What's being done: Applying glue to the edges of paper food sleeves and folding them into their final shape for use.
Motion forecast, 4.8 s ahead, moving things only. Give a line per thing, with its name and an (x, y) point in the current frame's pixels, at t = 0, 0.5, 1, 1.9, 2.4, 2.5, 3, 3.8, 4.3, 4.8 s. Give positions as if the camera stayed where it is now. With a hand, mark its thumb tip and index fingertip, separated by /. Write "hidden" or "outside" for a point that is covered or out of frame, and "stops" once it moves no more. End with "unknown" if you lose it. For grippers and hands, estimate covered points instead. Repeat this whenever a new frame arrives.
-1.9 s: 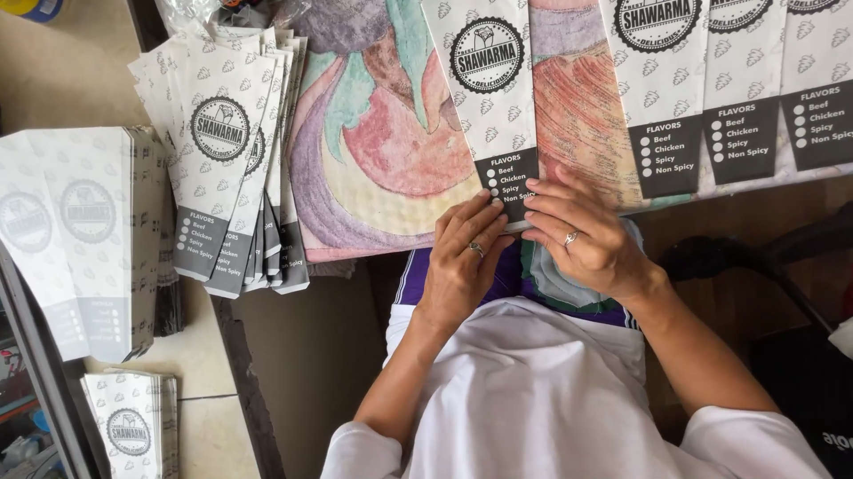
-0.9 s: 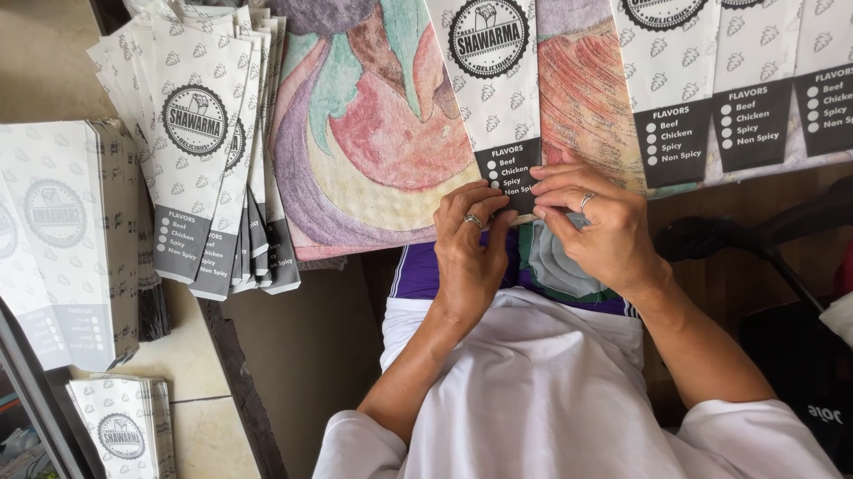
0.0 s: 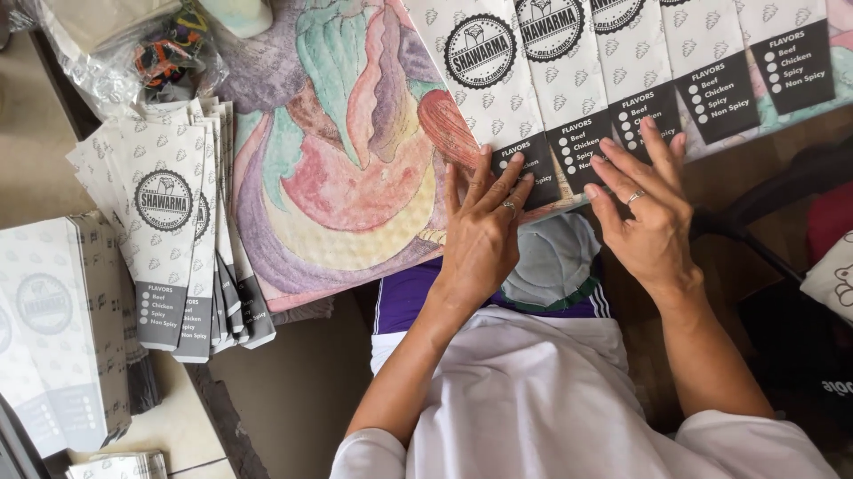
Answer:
shawarma paper sleeve: (489, 80) (487, 80) (471, 84) (471, 84) (471, 84) (471, 84) (471, 84) (471, 84) (471, 84) (487, 74)
shawarma paper sleeve: (561, 59) (555, 58) (525, 63) (525, 63) (525, 63) (525, 63) (525, 63) (525, 63) (525, 63) (548, 56)
shawarma paper sleeve: (630, 40) (619, 37) (591, 38) stops
shawarma paper sleeve: (701, 27) (684, 23) (612, 35) stops
shawarma paper sleeve: (778, 16) (746, 11) hidden hidden hidden hidden hidden hidden hidden (736, 10)
shawarma paper sleeve: (164, 224) (164, 224) (169, 219) (323, 152) (336, 146) (370, 121) (391, 108) (398, 118) (401, 116) (430, 104)
shawarma paper sleeve: hidden hidden hidden (285, 177) (303, 173) (315, 168) (291, 170) stops
left hand: (511, 206)/(529, 179) (507, 209)/(522, 178) (199, 319)/(173, 253) (344, 223)/(329, 206) (353, 225)/(331, 204) (350, 227)/(331, 204) (429, 238)/(424, 223) (444, 237)/(440, 238) (434, 239)/(441, 229) (453, 231)/(475, 205)
right hand: (588, 181)/(591, 161) (592, 180)/(595, 157) (590, 177)/(594, 161) (399, 273)/(386, 229) (401, 281)/(382, 246) (423, 259)/(405, 227) (447, 242)/(442, 222) (451, 228)/(460, 228) (462, 221)/(459, 225) (529, 197)/(530, 180)

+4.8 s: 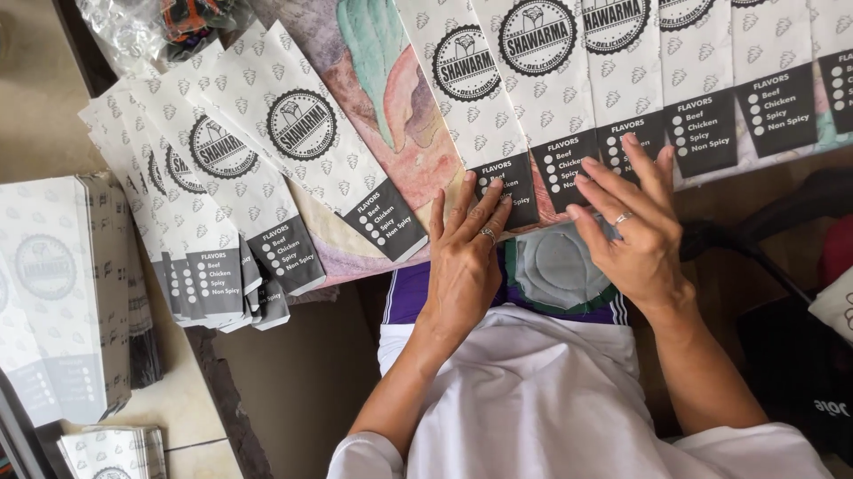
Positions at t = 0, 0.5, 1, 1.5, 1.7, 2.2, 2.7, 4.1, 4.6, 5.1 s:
shawarma paper sleeve: (769, 27) (751, 25) (699, 41) (699, 41) (699, 41) (699, 41) hidden hidden hidden hidden
shawarma paper sleeve: (320, 146) (320, 146) (316, 149) (419, 102) (419, 103) (418, 105) (420, 110) stops
shawarma paper sleeve: hidden hidden hidden (296, 152) (295, 152) (274, 152) (274, 152) (274, 154) (335, 151) (356, 129)
left hand: (485, 227)/(511, 202) (453, 224)/(472, 194) (346, 230)/(325, 205) (331, 226)/(321, 212) (383, 224)/(360, 198) (458, 249)/(450, 238) (453, 240)/(448, 237) (344, 234)/(334, 203) (401, 242)/(392, 207) (420, 234)/(410, 203)
right hand: (571, 198)/(575, 181) (568, 200)/(572, 183) (409, 273)/(385, 230) (451, 250)/(445, 219) (460, 245)/(454, 220) (459, 247)/(463, 237) (461, 235)/(469, 236) (474, 231)/(467, 211) (456, 240)/(447, 218) (459, 242)/(447, 222)

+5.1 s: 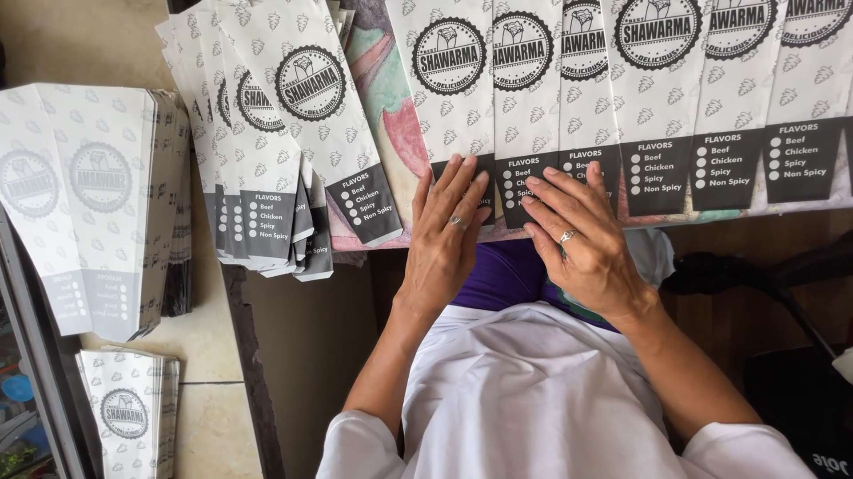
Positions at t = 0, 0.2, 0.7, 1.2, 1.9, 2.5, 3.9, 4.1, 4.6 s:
shawarma paper sleeve: (323, 108) (323, 108) (323, 108) (323, 108) (357, 106) (384, 101) (387, 100) stops
left hand: (488, 209)/(489, 174) (471, 234)/(465, 218) (469, 238)/(466, 228) (459, 223)/(462, 215) (417, 226)/(428, 185) (410, 229)/(438, 193) (406, 242)/(407, 235) (406, 236)/(404, 232) (400, 227)/(404, 225)
right hand: (527, 223)/(522, 200) (509, 227)/(506, 214) (480, 234)/(483, 229) (485, 220)/(488, 223) (486, 224)/(476, 217) (486, 224)/(476, 217) (421, 239)/(426, 235) (422, 233)/(428, 233) (433, 225)/(432, 231)

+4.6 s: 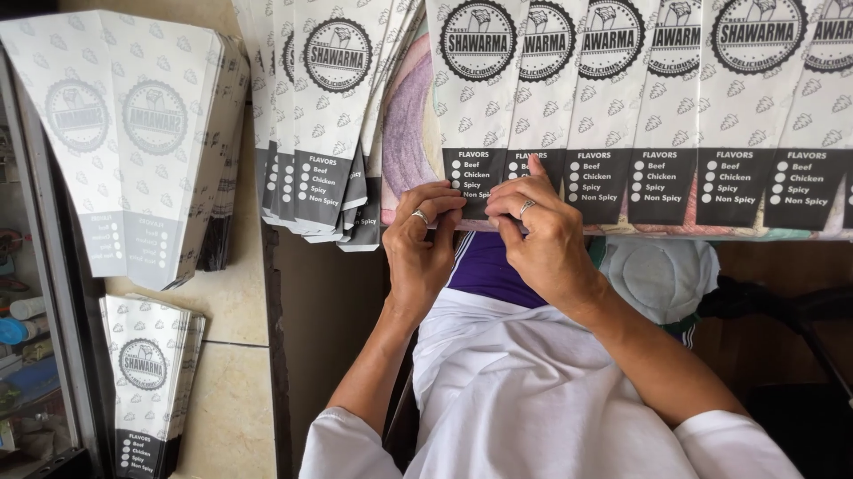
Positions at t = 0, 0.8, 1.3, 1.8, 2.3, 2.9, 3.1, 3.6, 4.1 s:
shawarma paper sleeve: (333, 84) (334, 85) (349, 88) (420, 72) (416, 82) (409, 78) stops
left hand: (458, 207)/(464, 206) (376, 149)/(309, 101) (362, 134)/(351, 119) (451, 139)/(432, 119) (396, 200)/(397, 194) (403, 221)/(402, 213) (405, 221)/(402, 213) (407, 215)/(402, 213) (408, 209)/(400, 206)
right hand: (491, 209)/(490, 216) (491, 216)/(492, 219) (494, 216)/(490, 216) (483, 224)/(479, 204) (464, 228)/(460, 213) (419, 221)/(428, 217) (416, 224)/(427, 218) (423, 213)/(429, 217) (432, 207)/(437, 211)

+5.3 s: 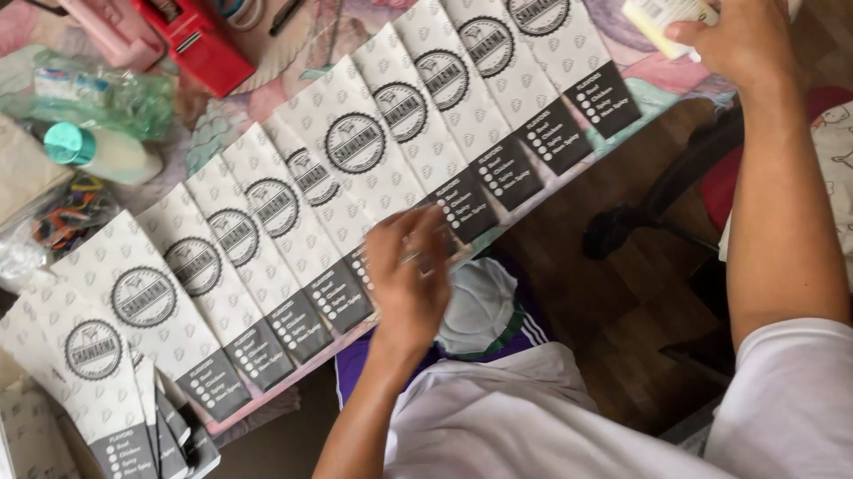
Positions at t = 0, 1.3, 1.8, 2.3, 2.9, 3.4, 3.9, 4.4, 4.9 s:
white glue bottle with red tip: (666, 19) (730, 83) (721, 91) (746, 90) (734, 92) (748, 89) (696, 122) (634, 146) (632, 150)
left hand: (436, 229)/(438, 211) (604, 154)/(599, 116) (603, 153)/(597, 116) (614, 130)/(600, 116) (583, 121)/(600, 116) (568, 129)/(595, 115) (559, 164)/(552, 144) (557, 196)/(551, 145) (571, 192)/(553, 144)
right hand: (673, 32)/outside (693, 97)/(752, 76) (687, 103)/(742, 83) (715, 98)/(770, 88) (700, 101)/(754, 92) (722, 96)/(776, 80) (678, 131)/(724, 105) (612, 162)/(649, 140) (611, 164)/(649, 140)

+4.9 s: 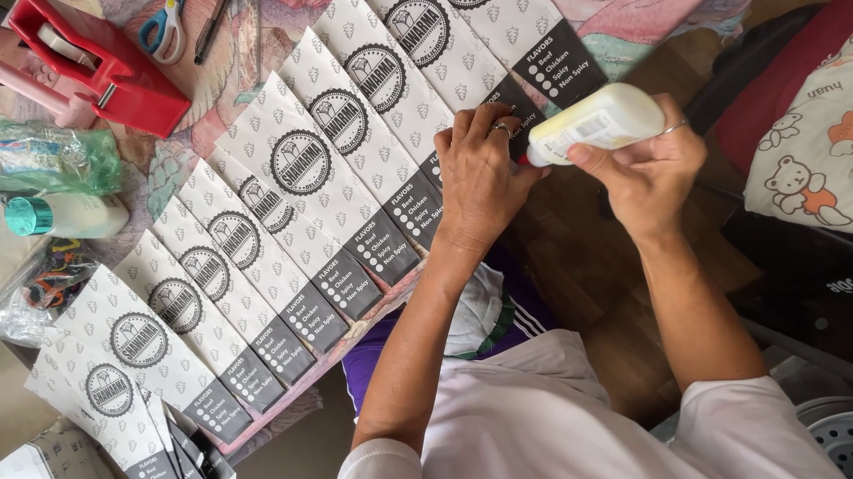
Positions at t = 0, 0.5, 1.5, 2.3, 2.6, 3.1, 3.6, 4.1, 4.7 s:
white glue bottle with red tip: (596, 125) (629, 106) (657, 81) (553, 157) (556, 157) (552, 158) (540, 167) (535, 168) (565, 159)
left hand: (543, 175)/(514, 125) (524, 148)/(515, 127) (499, 135)/(516, 125) (493, 215)/(472, 174) (490, 222)/(470, 176) (498, 202)/(471, 171) (466, 185)/(472, 174) (475, 192)/(470, 171) (425, 212)/(427, 214)
right hand: (573, 144)/(614, 111) (605, 125)/(654, 92) (634, 101)/(691, 66) (533, 182)/(565, 149) (537, 178)/(572, 142) (536, 179)/(570, 142) (524, 189)/(556, 157) (522, 188)/(556, 159) (549, 177)/(586, 137)

